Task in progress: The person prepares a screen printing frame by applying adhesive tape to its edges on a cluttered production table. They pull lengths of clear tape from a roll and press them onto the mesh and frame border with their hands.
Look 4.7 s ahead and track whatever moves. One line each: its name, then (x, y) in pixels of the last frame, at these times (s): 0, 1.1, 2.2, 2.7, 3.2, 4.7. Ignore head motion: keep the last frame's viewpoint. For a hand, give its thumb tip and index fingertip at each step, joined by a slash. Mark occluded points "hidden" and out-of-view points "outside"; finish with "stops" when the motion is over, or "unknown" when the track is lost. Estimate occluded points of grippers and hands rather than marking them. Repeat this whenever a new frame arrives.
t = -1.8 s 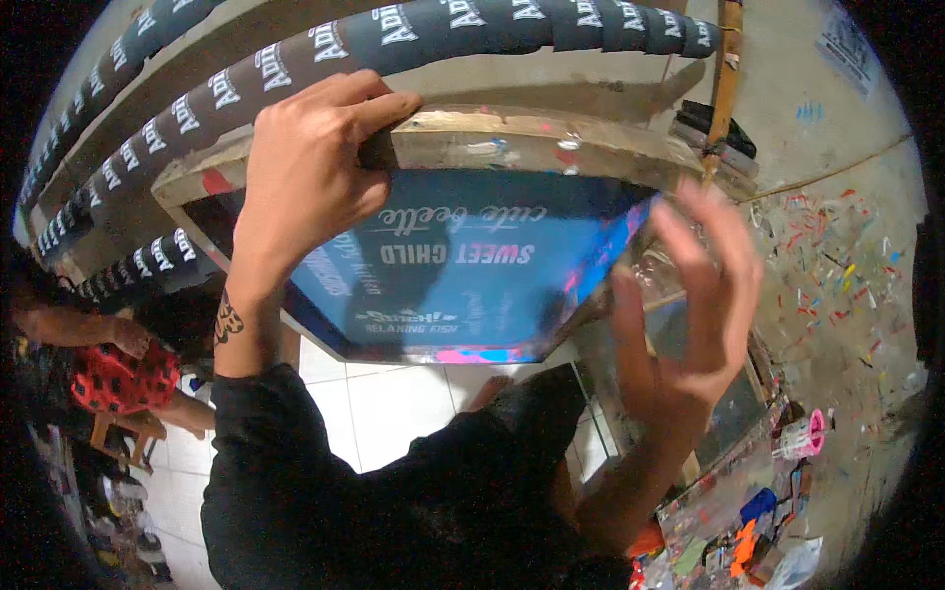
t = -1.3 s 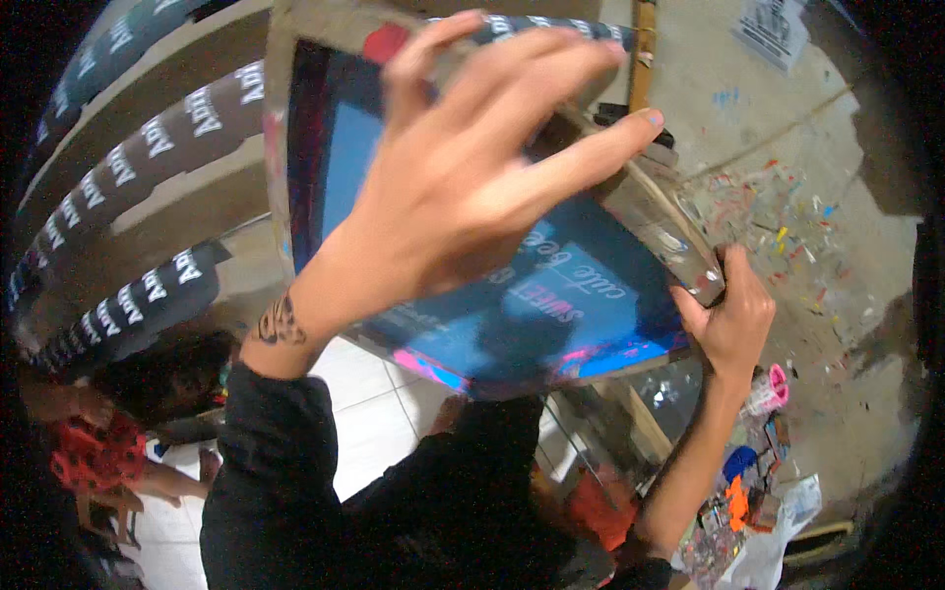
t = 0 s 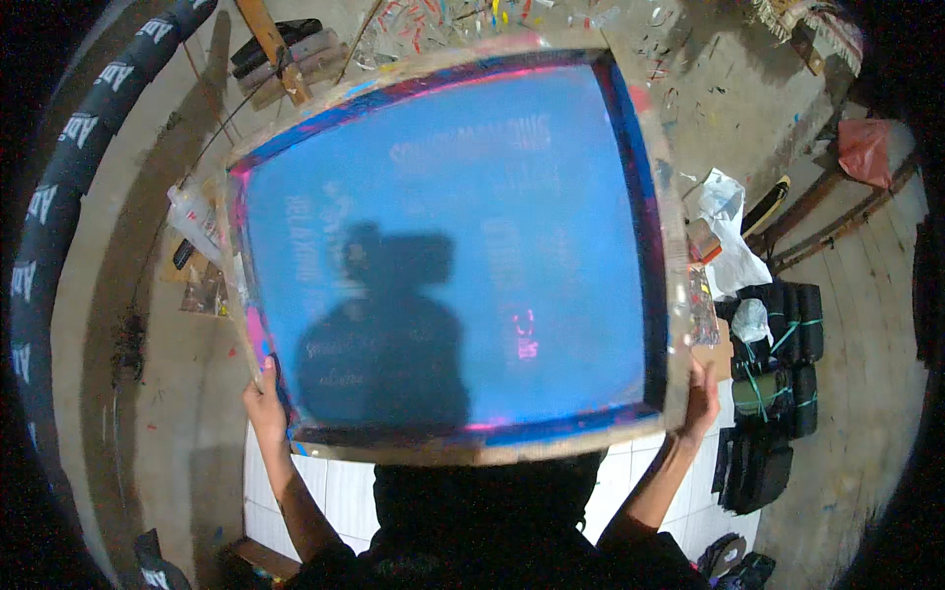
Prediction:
wooden screen printing frame with blue mesh: (458, 258) (498, 268) (419, 304) (412, 268) (416, 248) (411, 230)
left hand: (266, 359)/(281, 379) (275, 365)/(288, 382) (258, 339)/(252, 350) (259, 281)/(237, 294) (272, 263)/(253, 268) (278, 253)/(262, 257)
right hand: (695, 368)/(687, 348) (677, 453)/(674, 434) (577, 397)/(586, 360) (552, 348)/(564, 322) (550, 344)/(564, 300) (472, 344)/(504, 312)

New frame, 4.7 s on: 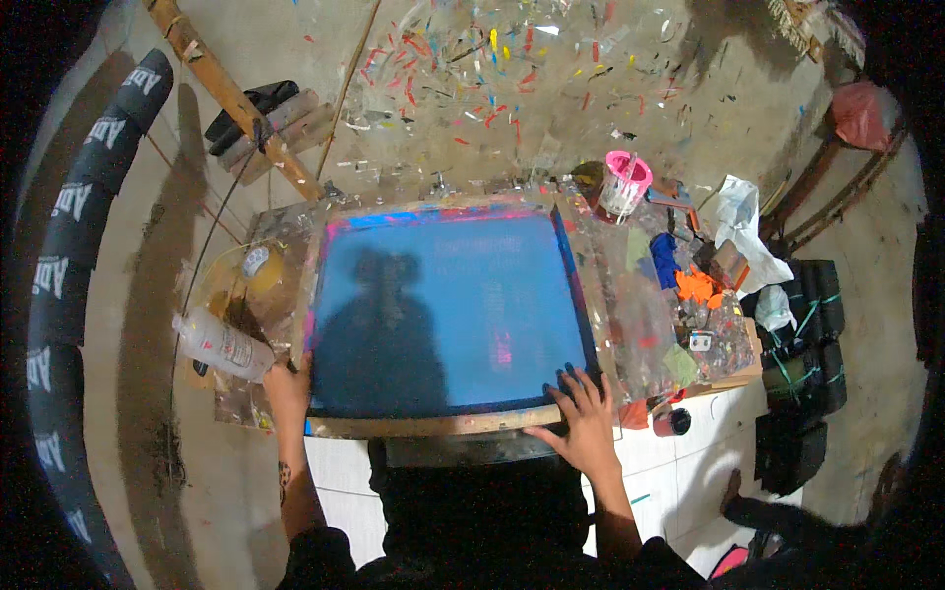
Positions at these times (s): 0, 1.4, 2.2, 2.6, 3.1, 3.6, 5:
small metal clamp: (698, 341) (698, 341) (698, 341) (698, 341) (584, 259) (486, 201) (505, 214)
left hand: (307, 355)/(290, 358) (505, 218)/(482, 198) (507, 215)/(475, 194) (481, 215)/(467, 185) (494, 215)/(475, 191) (485, 220)/(471, 180) (482, 217)/(483, 196)
right hand: (532, 427)/(557, 389) (533, 430)/(552, 395) (532, 429)/(556, 399) (702, 329)/(714, 324) (707, 258)/(710, 262) (478, 186)/(493, 187) (490, 167)/(507, 177)

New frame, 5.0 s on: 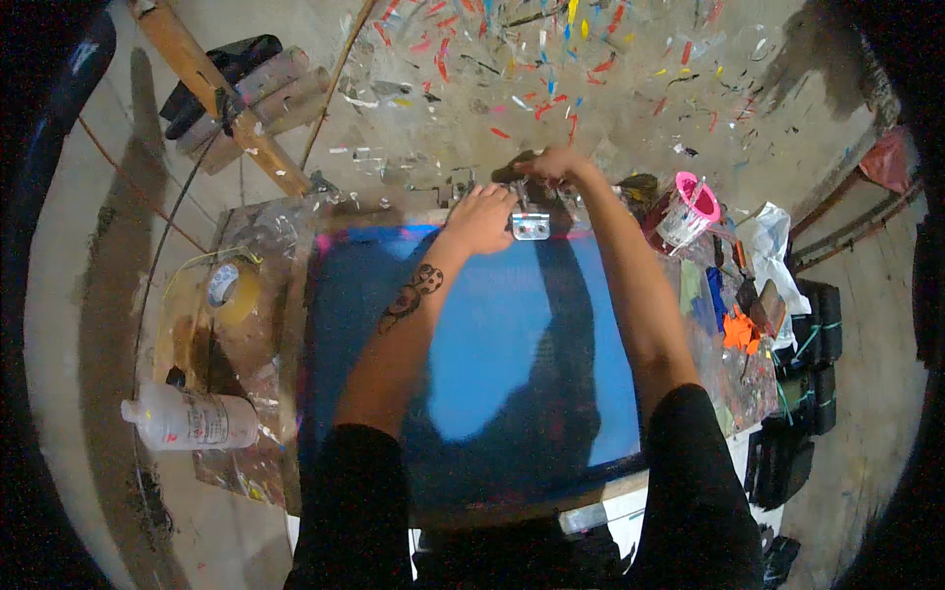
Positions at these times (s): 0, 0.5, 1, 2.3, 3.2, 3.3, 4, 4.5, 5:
small metal clamp: (530, 224) (545, 225) (527, 224) (525, 222) (531, 228) (527, 229) (529, 225) (563, 217) (553, 213)
left hand: (508, 231)/(509, 204) (519, 234)/(517, 208) (507, 228)/(509, 202) (499, 227)/(505, 195) (515, 233)/(508, 206) (512, 230)/(505, 209) (507, 226)/(502, 197) (512, 231)/(511, 210) (519, 214)/(518, 202)
right hand: (518, 167)/(536, 180) (527, 179)/(534, 173) (504, 181)/(530, 184) (492, 180)/(503, 178) (508, 179)/(532, 196) (503, 170)/(524, 190) (499, 176)/(524, 185) (530, 179)/(543, 177) (528, 173)/(551, 166)

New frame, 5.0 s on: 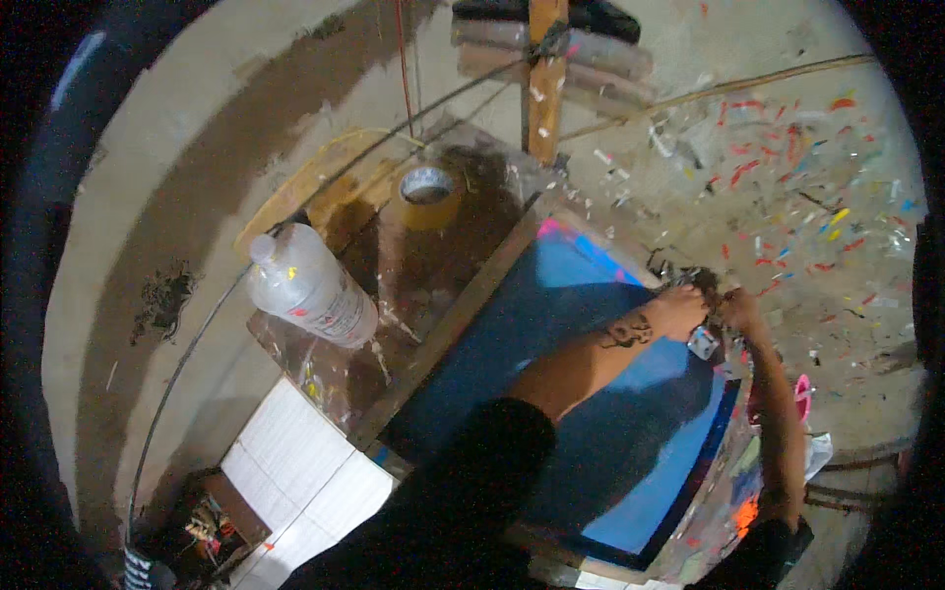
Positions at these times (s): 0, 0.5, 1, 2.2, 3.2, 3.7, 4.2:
wooden screen printing frame with blue mesh: (569, 391) (582, 413) stops
roll of clear tape: (428, 196) (429, 183) (571, 344) (565, 470) (528, 501) (473, 509) outside
strip of clear tape: hidden hidden hidden hidden hidden (666, 533) outside
left hand: (688, 324)/(693, 315) (452, 209)/(434, 193) (548, 398)/(550, 382) (537, 504)/(547, 496) (529, 529)/(525, 503) (526, 566)/(496, 533) unknown
right hand: (712, 298)/(726, 305) (679, 504)/(674, 504) (619, 465)/(648, 428) (593, 511)/(612, 499) (591, 502)/(583, 490) (752, 498)/(750, 493) (740, 556)/(738, 564)

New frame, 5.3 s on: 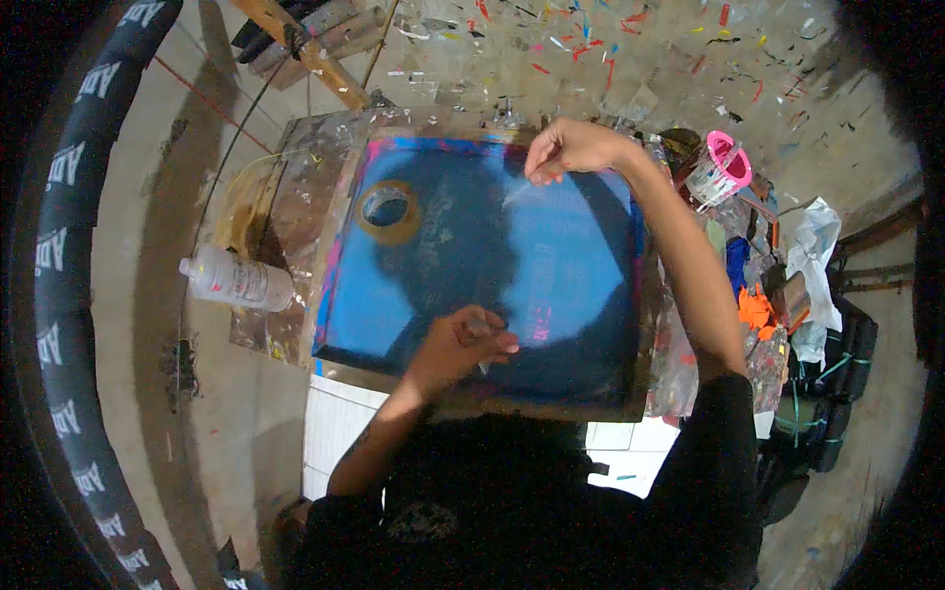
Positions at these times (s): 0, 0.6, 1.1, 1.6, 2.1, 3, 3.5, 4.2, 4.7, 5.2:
roll of clear tape: (390, 211) (390, 211) (390, 211) (390, 211) (390, 211) (390, 211) (379, 315) (243, 438) (307, 328) (381, 201)
strip of clear tape: (505, 251) (504, 272) (509, 288) (511, 293) (510, 291) (492, 274) hidden hidden hidden hidden
strip of clear tape: hidden hidden hidden hidden hidden hidden (439, 265) (622, 528) (598, 364) (552, 335)
left hand: (504, 340)/(506, 323) (504, 361)/(500, 365) (503, 367)/(500, 369) (499, 373)/(479, 355) (497, 374)/(464, 348) (496, 342)/(486, 292) (394, 321)/(381, 311) (319, 575)/(294, 534) (367, 355)/(350, 343) (456, 217)/(423, 178)
right hand: (545, 177)/(531, 179) (535, 191)/(520, 195) (531, 199)/(523, 200) (531, 205)/(524, 202) (526, 205)/(520, 199) (467, 202)/(462, 162) (470, 228)/(468, 228) (831, 429)/(841, 398) (701, 345)/(707, 336) (597, 291)/(565, 285)

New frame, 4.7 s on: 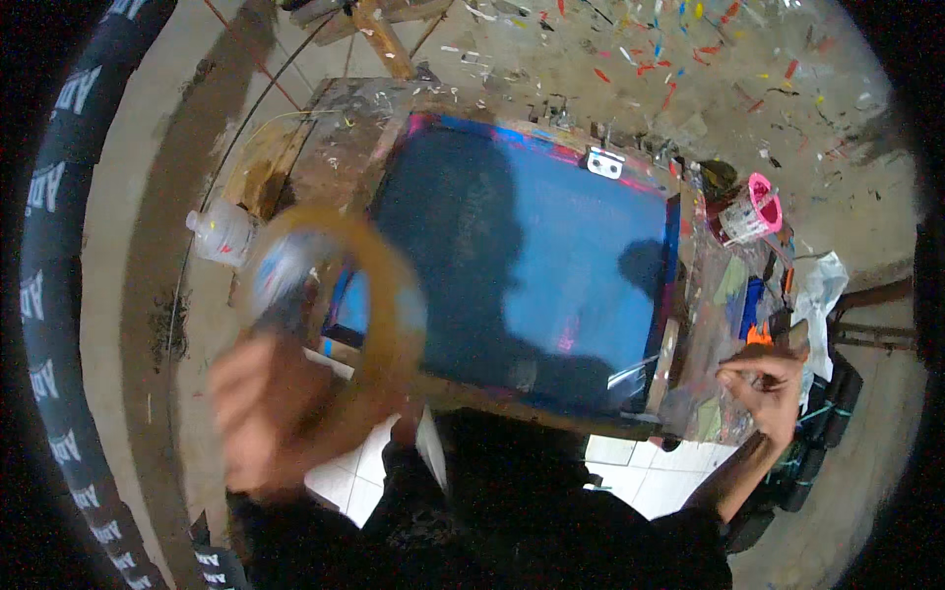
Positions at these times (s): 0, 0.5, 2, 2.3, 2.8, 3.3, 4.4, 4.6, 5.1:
roll of clear tape: (332, 317) (413, 179) (412, 184) (412, 184) (412, 184) (412, 184) (315, 309) (313, 398) (320, 344)
strip of clear tape: (620, 381) (619, 360) (516, 291) (520, 293) (516, 293) (518, 287) hidden hidden hidden
strip of clear tape: hidden hidden hidden hidden hidden hidden (604, 363) (619, 544) (664, 428)
left hand: (408, 359)/(394, 347) (496, 208)/(466, 161) (501, 372)/(473, 346) (507, 373)/(473, 340) (495, 377)/(484, 346) (513, 380)/(504, 358) (352, 397)/(342, 380) (351, 544)/(332, 540) (370, 412)/(350, 382)
right hand: (723, 376)/(728, 368) (669, 321)/(641, 311) (543, 207)/(535, 205) (539, 217)/(534, 209) (529, 217)/(526, 195) (524, 214)/(512, 177) (778, 299)/(776, 305) (809, 441)/(808, 447) (742, 418)/(745, 417)

